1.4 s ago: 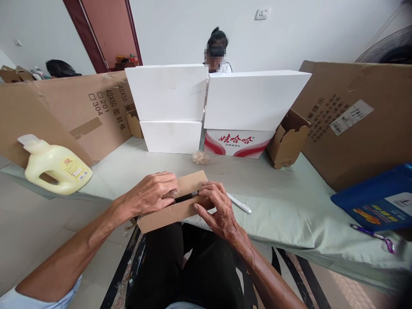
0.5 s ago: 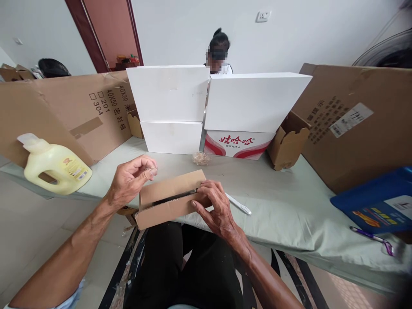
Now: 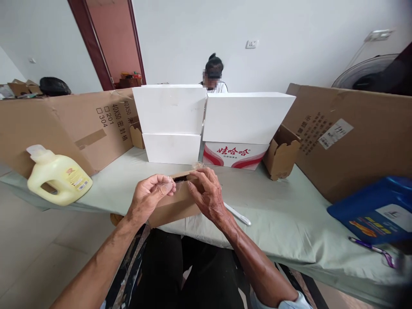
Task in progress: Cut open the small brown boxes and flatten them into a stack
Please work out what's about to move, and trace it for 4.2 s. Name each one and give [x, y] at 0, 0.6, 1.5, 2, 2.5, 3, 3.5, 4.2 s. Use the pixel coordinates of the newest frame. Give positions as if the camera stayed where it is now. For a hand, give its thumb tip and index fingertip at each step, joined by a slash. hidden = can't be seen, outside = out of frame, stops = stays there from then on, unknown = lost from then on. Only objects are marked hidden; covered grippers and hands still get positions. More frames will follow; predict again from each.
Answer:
small brown cardboard box: [175, 203] [174, 208] [177, 191] [179, 191] [176, 191] [175, 198] [177, 205] [176, 201]
strip of clear tape: [173, 185] [184, 192] [213, 163] [195, 169] [201, 167] hidden hidden hidden
left hand: [173, 182]/[171, 185] [184, 188]/[182, 194] [170, 195]/[172, 186] [170, 207]/[179, 198] [158, 195]/[161, 187] [157, 201]/[155, 195] [148, 224]/[166, 202] [145, 216]/[153, 199]
right hand: [190, 182]/[187, 175] [182, 194]/[181, 192] [217, 162]/[215, 166] [201, 170]/[200, 174] [202, 165]/[202, 168] [208, 162]/[209, 169] [198, 186]/[187, 188] [219, 191]/[219, 193]

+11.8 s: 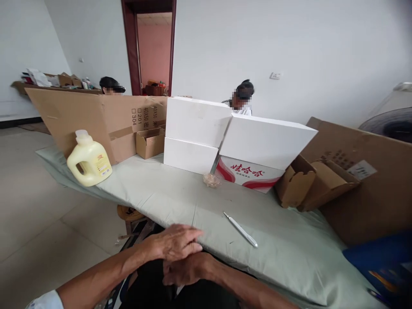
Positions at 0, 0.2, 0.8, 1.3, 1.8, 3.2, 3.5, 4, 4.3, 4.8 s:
small brown cardboard box: [150, 142] [150, 142] [155, 141] [156, 141] [150, 154] [186, 212] [187, 210] [193, 208] [199, 214] [201, 214]
left hand: [200, 247]/[203, 236] [174, 201]/[177, 194] [152, 147]/[149, 137] [156, 149]/[154, 144] [137, 152]/[136, 157] [167, 199]/[156, 199] [173, 194]/[156, 195] [175, 194]/[162, 198] [181, 196]/[170, 199] [181, 193]/[172, 198]

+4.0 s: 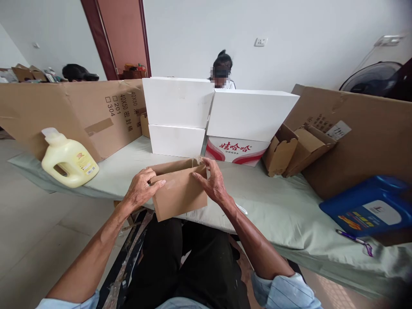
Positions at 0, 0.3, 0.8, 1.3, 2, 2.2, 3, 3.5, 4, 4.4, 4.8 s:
small brown cardboard box: [179, 189] [185, 193] [187, 193] [191, 186] [188, 181] [189, 186] [182, 190] [178, 196] stops
white utility knife: [241, 208] [241, 208] [241, 208] [241, 208] hidden hidden [225, 198] [200, 195] [185, 201] stops
left hand: [163, 179]/[151, 185] [170, 181]/[159, 185] [169, 178]/[161, 184] [163, 202]/[166, 170] [163, 193]/[164, 177] [161, 195]/[159, 170] [165, 213]/[153, 178] [163, 218]/[155, 191] [167, 220]/[159, 193] stops
right hand: [192, 171]/[199, 156] [181, 179]/[185, 175] [189, 178]/[189, 181] [205, 172]/[206, 172] [208, 190]/[206, 175] [214, 185]/[212, 173] [227, 200]/[230, 202] [209, 195]/[207, 197] [196, 202]/[195, 204] [197, 203]/[198, 207] [197, 201]/[199, 205]

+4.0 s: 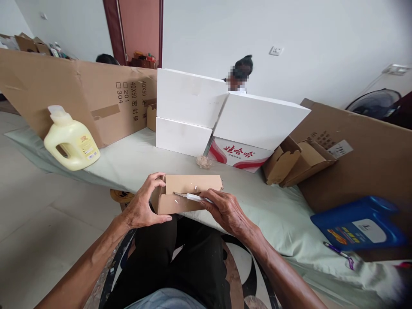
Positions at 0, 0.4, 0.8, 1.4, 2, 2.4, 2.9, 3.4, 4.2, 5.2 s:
small brown cardboard box: [188, 193] [189, 194] [187, 194] [183, 192] [179, 187] [179, 190] stops
white utility knife: [192, 197] [193, 199] [194, 196] [222, 189] [225, 203] [249, 213] stops
strip of clear tape: hidden hidden hidden hidden hidden hidden hidden hidden [175, 182] [153, 170]
left hand: [169, 214]/[165, 187] [169, 214]/[166, 186] [169, 213]/[166, 189] [163, 210]/[160, 187] [158, 205]/[160, 179] [160, 193]/[165, 172] [173, 187]/[176, 178] [174, 181]/[177, 178] [172, 180]/[175, 186] [150, 165]/[150, 168]
right hand: [201, 200]/[199, 202] [203, 201]/[202, 205] [203, 199]/[203, 203] [220, 190]/[226, 198] [227, 197]/[226, 197] [190, 192]/[192, 173] [186, 192]/[190, 174] [186, 193]/[190, 175] [186, 192]/[189, 175] [187, 200]/[191, 180]

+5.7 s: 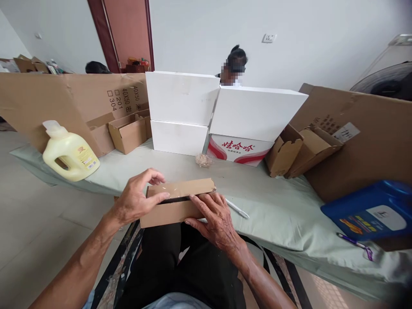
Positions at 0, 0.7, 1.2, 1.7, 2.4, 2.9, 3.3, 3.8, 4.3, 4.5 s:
strip of clear tape: hidden hidden hidden hidden [178, 197] [175, 189] [162, 173] [176, 185] [192, 186] [195, 186]
left hand: [166, 189]/[163, 181] [175, 196]/[179, 200] [176, 193]/[175, 201] [175, 199]/[174, 194] [174, 195]/[172, 199] [173, 192]/[169, 191] [166, 176]/[157, 173] [180, 177]/[172, 175] [193, 182]/[186, 176] [195, 184]/[186, 174]
right hand: [185, 218]/[186, 196] [183, 222]/[186, 199] [183, 221]/[188, 197] [183, 222]/[187, 200] [183, 222]/[187, 197] [183, 222]/[187, 197] [183, 220]/[186, 198] [189, 188]/[190, 171] [191, 187]/[191, 188] [195, 187]/[194, 191]

